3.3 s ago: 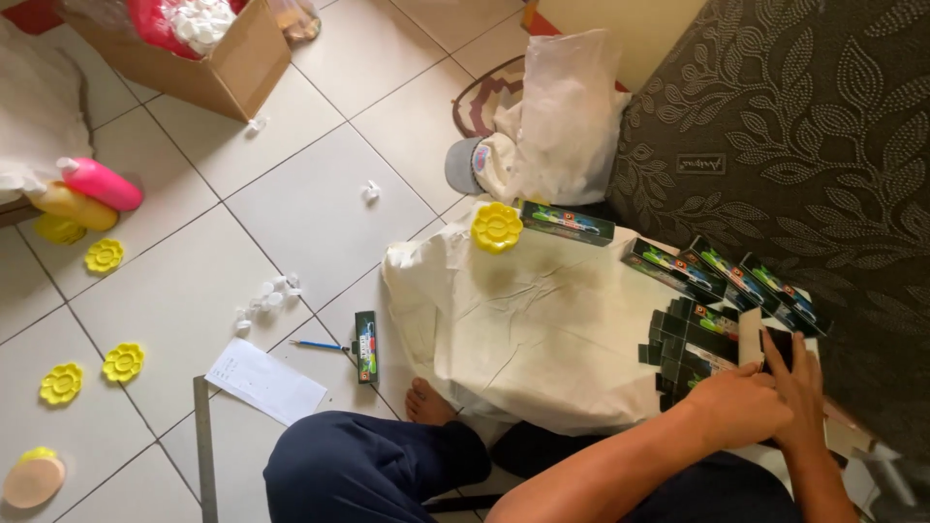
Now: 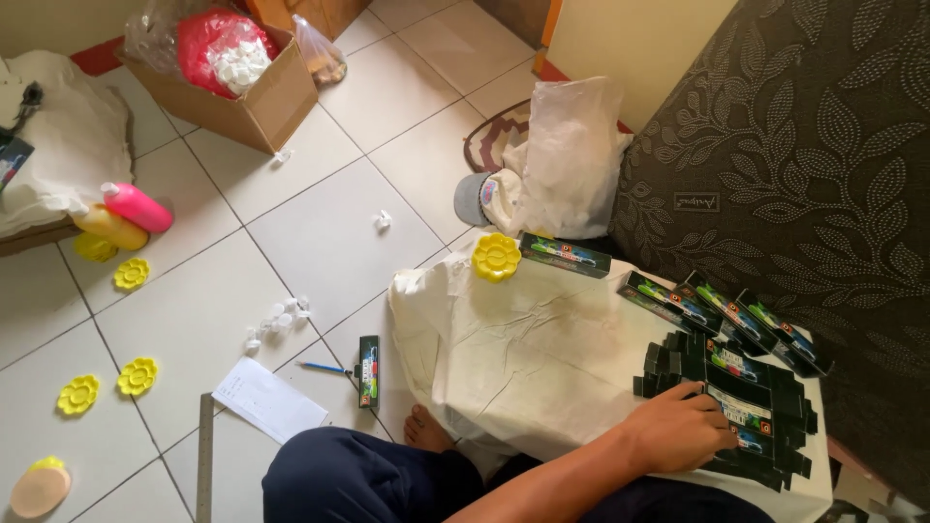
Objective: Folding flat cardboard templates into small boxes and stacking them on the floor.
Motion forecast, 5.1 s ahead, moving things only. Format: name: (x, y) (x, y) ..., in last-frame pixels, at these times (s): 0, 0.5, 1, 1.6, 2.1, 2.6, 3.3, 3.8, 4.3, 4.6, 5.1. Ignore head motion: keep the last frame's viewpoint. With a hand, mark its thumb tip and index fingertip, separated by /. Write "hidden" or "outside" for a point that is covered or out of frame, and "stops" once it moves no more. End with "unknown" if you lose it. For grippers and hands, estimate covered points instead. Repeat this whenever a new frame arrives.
black printed cardboard box template with white inside: (734, 421) (808, 438) (621, 357) (528, 340) (523, 351) (508, 373) (496, 370) stops
left hand: (716, 449)/(732, 439) (737, 418)/(760, 410) (560, 357)/(574, 337) (496, 337)/(496, 295) (513, 359)/(505, 319) (511, 367)/(520, 334) (523, 372)/(532, 328) (527, 366)/(532, 336) (527, 370)/(529, 329) stops

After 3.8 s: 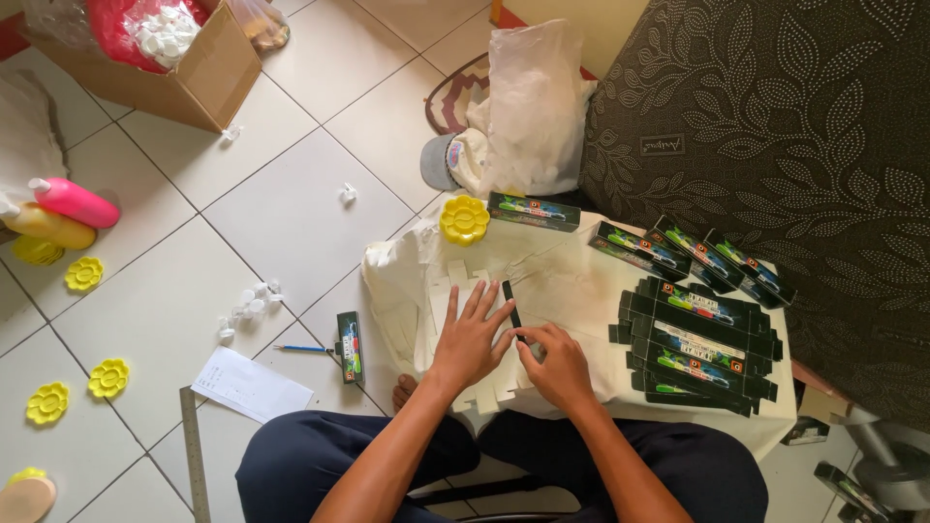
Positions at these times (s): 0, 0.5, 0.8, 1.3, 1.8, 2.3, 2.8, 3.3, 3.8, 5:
right hand: (517, 346)/(514, 335) (523, 349)/(518, 331) (523, 340)/(520, 320) (520, 319)/(508, 288) (521, 324)/(510, 294) (520, 334)/(512, 305) (530, 357)/(520, 316) (531, 369)/(525, 326) (531, 377)/(526, 332) (538, 339)/(529, 319)

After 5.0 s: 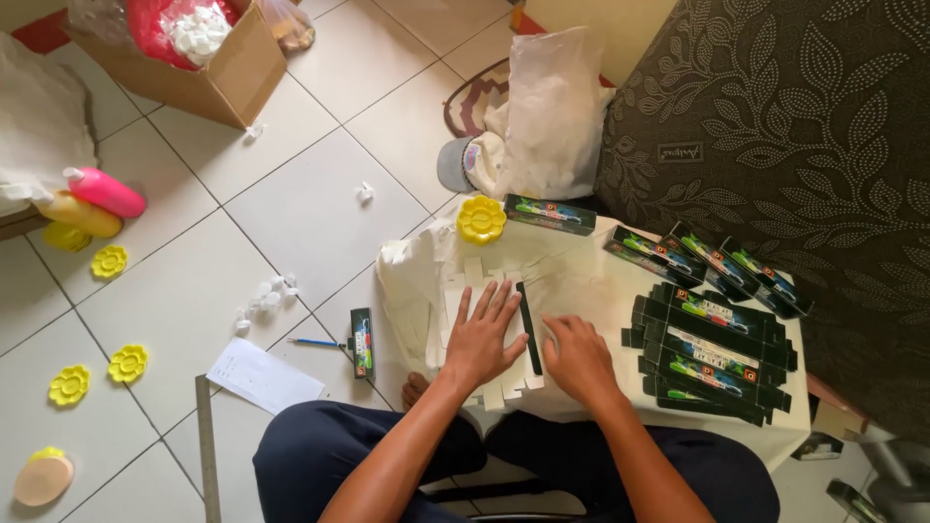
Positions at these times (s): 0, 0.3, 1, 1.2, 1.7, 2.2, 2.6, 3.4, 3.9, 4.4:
left hand: (526, 337)/(519, 296) (526, 338)/(519, 296) (526, 340)/(519, 297) (526, 340)/(519, 297) (525, 338)/(519, 296) (525, 337)/(519, 295) (526, 335)/(515, 292) (525, 329)/(519, 289) (531, 319)/(522, 281) (535, 320)/(530, 281)
right hand: (549, 345)/(541, 324) (542, 322)/(525, 288) (535, 335)/(527, 304) (538, 338)/(528, 309) (545, 352)/(531, 323) (547, 364)/(534, 330) (551, 380)/(541, 340) (532, 361)/(547, 364) (550, 329)/(546, 325) (549, 327)/(543, 307)

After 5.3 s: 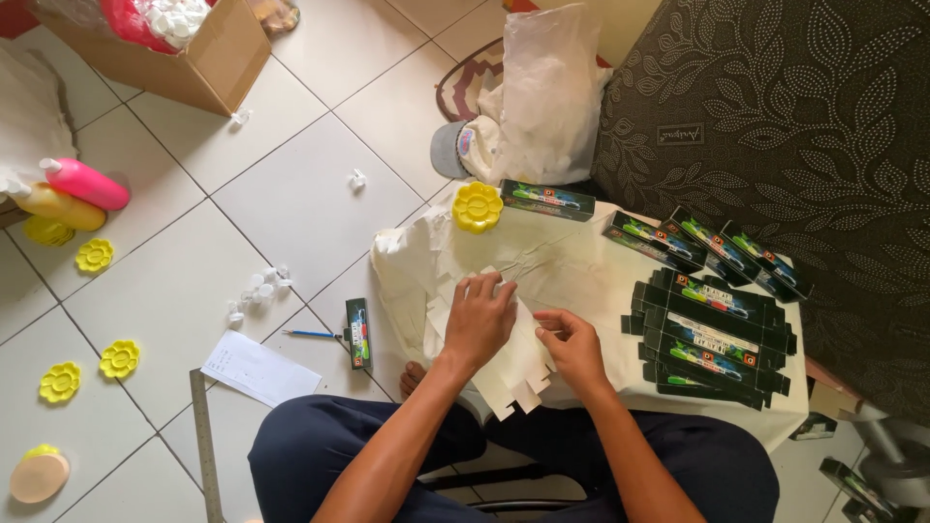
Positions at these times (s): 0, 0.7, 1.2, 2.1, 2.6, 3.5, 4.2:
black printed cardboard box template with white inside: (497, 346) (487, 327) stops
right hand: (536, 335)/(535, 317) (531, 334)/(531, 325) (529, 331)/(525, 301) (525, 303)/(515, 273) (519, 307)/(518, 280) (513, 318)/(525, 296) (508, 334)/(529, 310)

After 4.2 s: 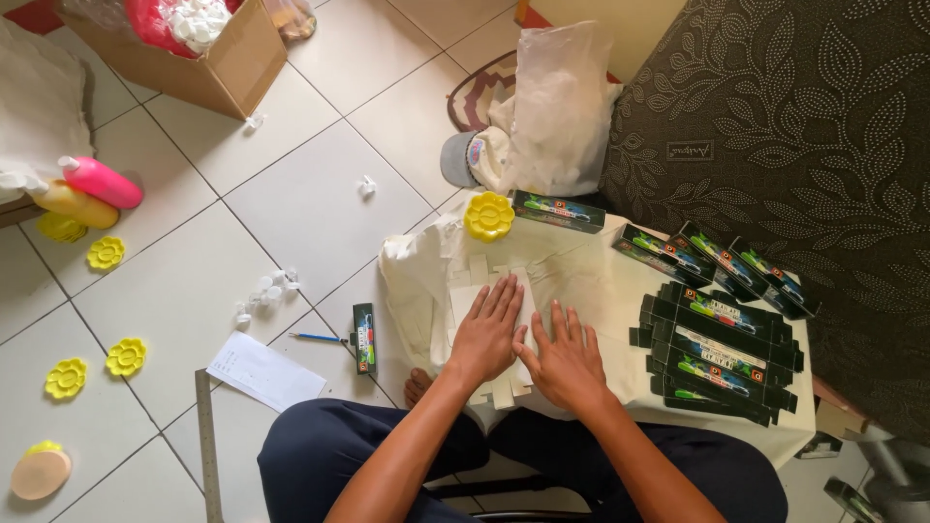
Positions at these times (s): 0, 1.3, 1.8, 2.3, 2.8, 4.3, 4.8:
left hand: (526, 326)/(521, 286) (523, 324)/(515, 282) (521, 324)/(514, 282) (520, 323)/(512, 282) (524, 323)/(508, 279) (537, 349)/(543, 304) (532, 340)/(541, 302)
right hand: (516, 344)/(537, 321) (523, 383)/(544, 343) (527, 409)/(549, 356) (531, 412)/(548, 356) (527, 396)/(549, 347) (531, 335)/(546, 313) (529, 342)/(546, 324)

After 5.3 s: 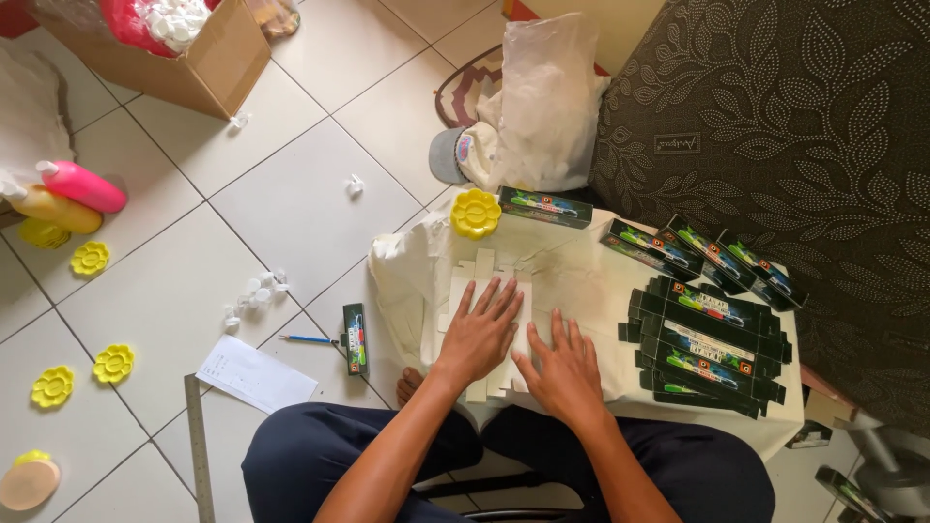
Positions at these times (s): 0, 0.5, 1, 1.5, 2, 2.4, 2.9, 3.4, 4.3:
black printed cardboard box template with white inside: (488, 327) (486, 323) (485, 324) (494, 323) (504, 322) (500, 326) (509, 341) stops
left hand: (514, 326)/(524, 295) (511, 320)/(510, 284) (516, 316)/(516, 280) (519, 323)/(517, 286) (518, 326)/(517, 291) (509, 309)/(509, 274) (522, 336)/(531, 301) (523, 337)/(535, 302) (526, 331)/(532, 294)
right hand: (516, 356)/(532, 331) (514, 382)/(534, 363) (521, 341)/(529, 335) (533, 341)/(540, 327) (541, 337)/(545, 323) (513, 345)/(517, 333) (542, 326)/(546, 303) (538, 326)/(542, 298) (530, 325)/(541, 295)

